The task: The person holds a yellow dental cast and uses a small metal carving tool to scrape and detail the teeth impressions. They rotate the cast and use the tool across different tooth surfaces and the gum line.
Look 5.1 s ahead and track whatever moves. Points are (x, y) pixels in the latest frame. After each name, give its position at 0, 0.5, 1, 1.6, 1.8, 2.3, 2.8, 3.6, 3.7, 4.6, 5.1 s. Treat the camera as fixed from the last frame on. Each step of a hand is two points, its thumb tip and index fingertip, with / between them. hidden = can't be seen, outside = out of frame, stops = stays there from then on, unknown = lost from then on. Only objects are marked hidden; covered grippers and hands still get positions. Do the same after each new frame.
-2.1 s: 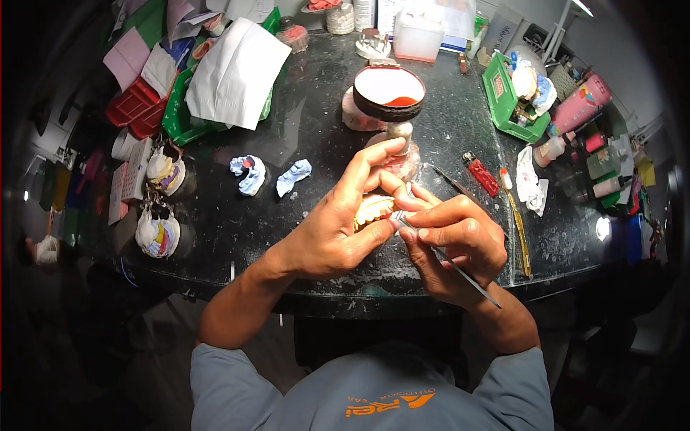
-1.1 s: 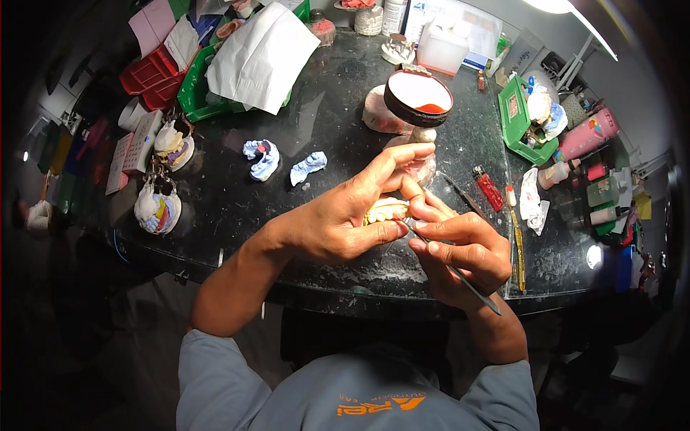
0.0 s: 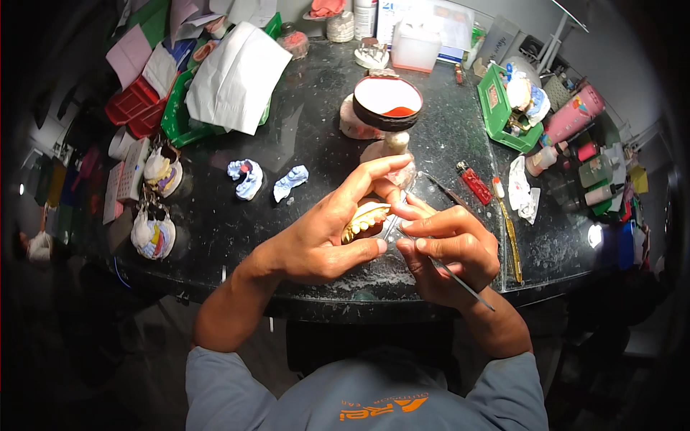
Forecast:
yellow dental cast: (365, 219) (378, 201) (382, 207) (386, 210) stops
flat-handled metal scalpel: (442, 266) (452, 246) (450, 253) (448, 256) (447, 257) (446, 261) (447, 262) (448, 265) (448, 265) (447, 268) (448, 271)
left hand: (382, 252)/(405, 161) (395, 231)/(397, 155) (398, 234)/(399, 177) (401, 238)/(407, 185) (400, 240)/(406, 184) (399, 238)/(408, 190) (398, 239)/(406, 189) (398, 243)/(408, 189) stops
right hand: (397, 245)/(412, 244) (410, 224)/(429, 221) (407, 227)/(429, 222) (407, 231)/(432, 233) (407, 232)/(433, 233) (407, 235)/(429, 236) (407, 236)/(429, 239) (402, 241)/(428, 247) (403, 240)/(429, 247) (408, 242)/(428, 250) (403, 247)/(428, 254)

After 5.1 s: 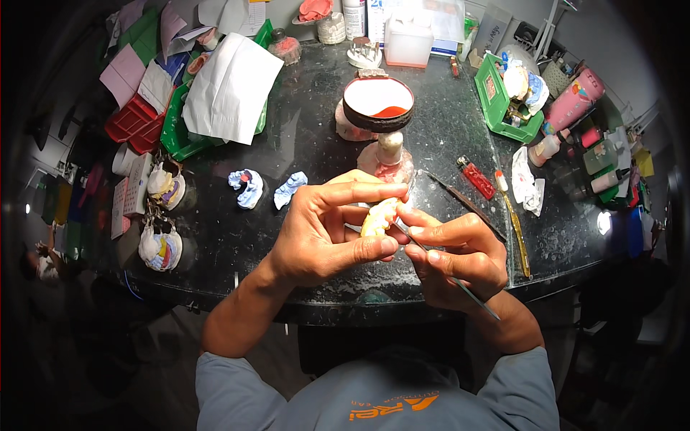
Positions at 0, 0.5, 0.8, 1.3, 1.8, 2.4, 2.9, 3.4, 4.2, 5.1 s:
yellow dental cast: (379, 218) (378, 218) (370, 209) (368, 204) (377, 203) stops
flat-handled metal scalpel: (447, 273) (447, 273) (454, 261) (456, 259) (451, 242) (454, 247) (462, 231) (454, 237) (447, 258) (445, 259)
left hand: (392, 249)/(406, 191) (387, 248)/(403, 192) (393, 236)/(385, 180) (391, 221)/(378, 173) (389, 223)/(389, 179) (385, 217)/(362, 175) (384, 220)/(362, 180) (384, 220)/(358, 187) stops
right hand: (402, 249)/(426, 256) (400, 250)/(423, 258) (411, 233)/(437, 238) (408, 232)/(432, 234) (409, 216)/(420, 215) (407, 223)/(423, 212) (416, 216)/(427, 201) (410, 222)/(421, 202) (402, 229)/(415, 224) (400, 228)/(413, 220)

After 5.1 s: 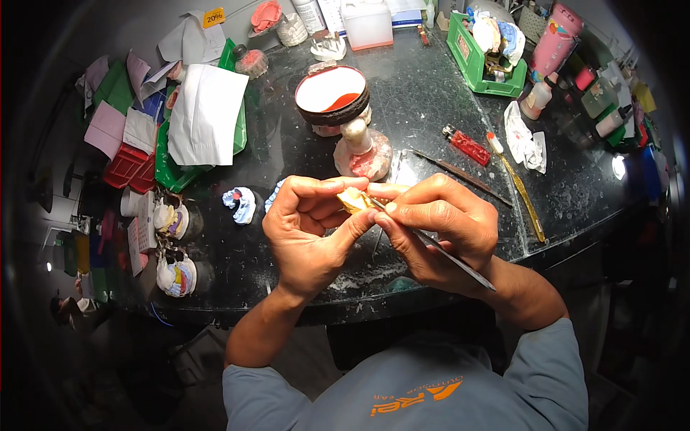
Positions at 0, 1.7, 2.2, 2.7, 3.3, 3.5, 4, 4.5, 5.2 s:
flat-handled metal scalpel: (432, 244) (432, 246) (434, 246) (435, 244) (433, 252) (429, 257) stops
right hand: (381, 218)/(388, 209) (382, 221)/(387, 212) (383, 220)/(389, 213) (383, 220)/(392, 212) (387, 224)/(392, 215) (385, 233)/(393, 225) stops

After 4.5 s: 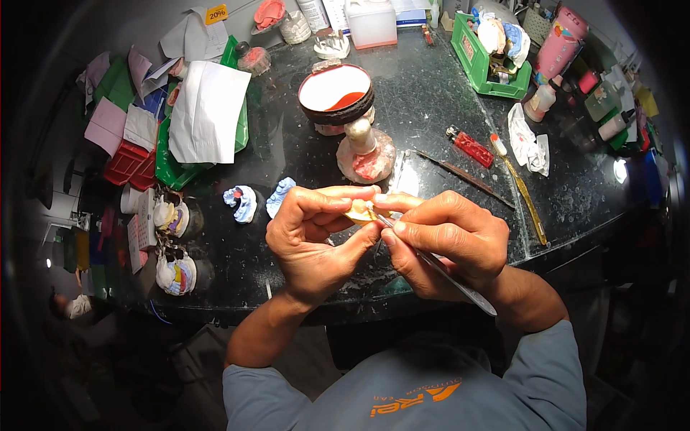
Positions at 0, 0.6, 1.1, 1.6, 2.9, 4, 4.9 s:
flat-handled metal scalpel: (434, 263) (434, 261) (433, 262) (429, 262) (430, 263) (428, 262) (455, 239)
right hand: (391, 233)/(394, 226) (391, 231)/(395, 226) (397, 235)/(398, 230) (390, 239)/(392, 233) (388, 240)/(394, 233) (389, 239)/(392, 233) (409, 207)/(419, 202)

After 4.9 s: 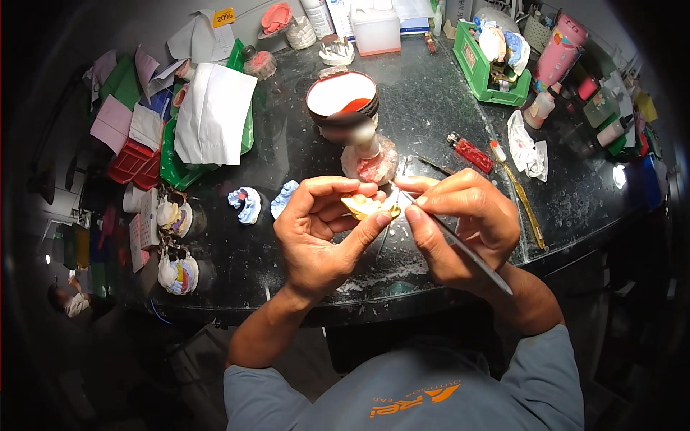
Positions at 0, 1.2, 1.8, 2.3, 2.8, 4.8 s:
yellow dental cast: (369, 205) (359, 196) (361, 193) (353, 189) (355, 224) (356, 220)
flat-handled metal scalpel: (455, 241) (417, 232) stops
thin double-ended metal carver: (386, 234) (386, 234) (379, 246) (441, 180) (435, 162) (405, 256)
left hand: (381, 218)/(354, 184) (377, 205)/(344, 173) (374, 205)/(344, 174) (360, 188)/(345, 154) (384, 212)/(392, 200) (371, 218)/(363, 164)
right hand: (412, 209)/(421, 204) (431, 202)/(426, 194) (400, 226)/(395, 219) (451, 157)/(447, 141) (464, 133)/(461, 135) (373, 226)/(378, 213)

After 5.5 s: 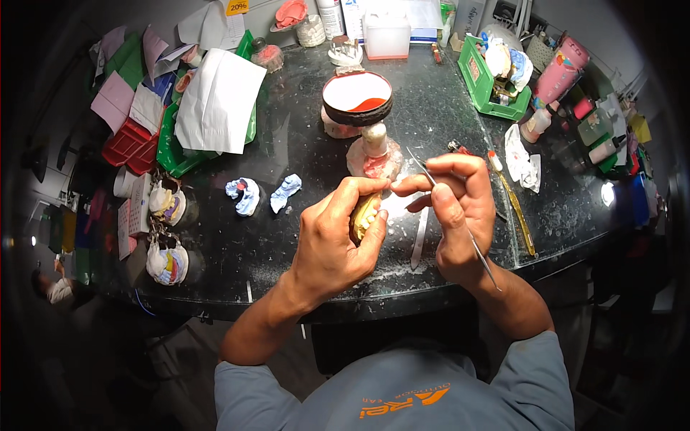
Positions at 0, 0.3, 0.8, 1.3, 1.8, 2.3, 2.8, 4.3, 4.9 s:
thin double-ended metal carver: (456, 218) (438, 238) (439, 237) (447, 251) (440, 264) (436, 264) (437, 262) (443, 263) (444, 264)
right hand: (435, 190)/(427, 164) (400, 220)/(409, 204) (397, 223)/(407, 207) (401, 221)/(418, 218) (398, 228)/(408, 231) stops

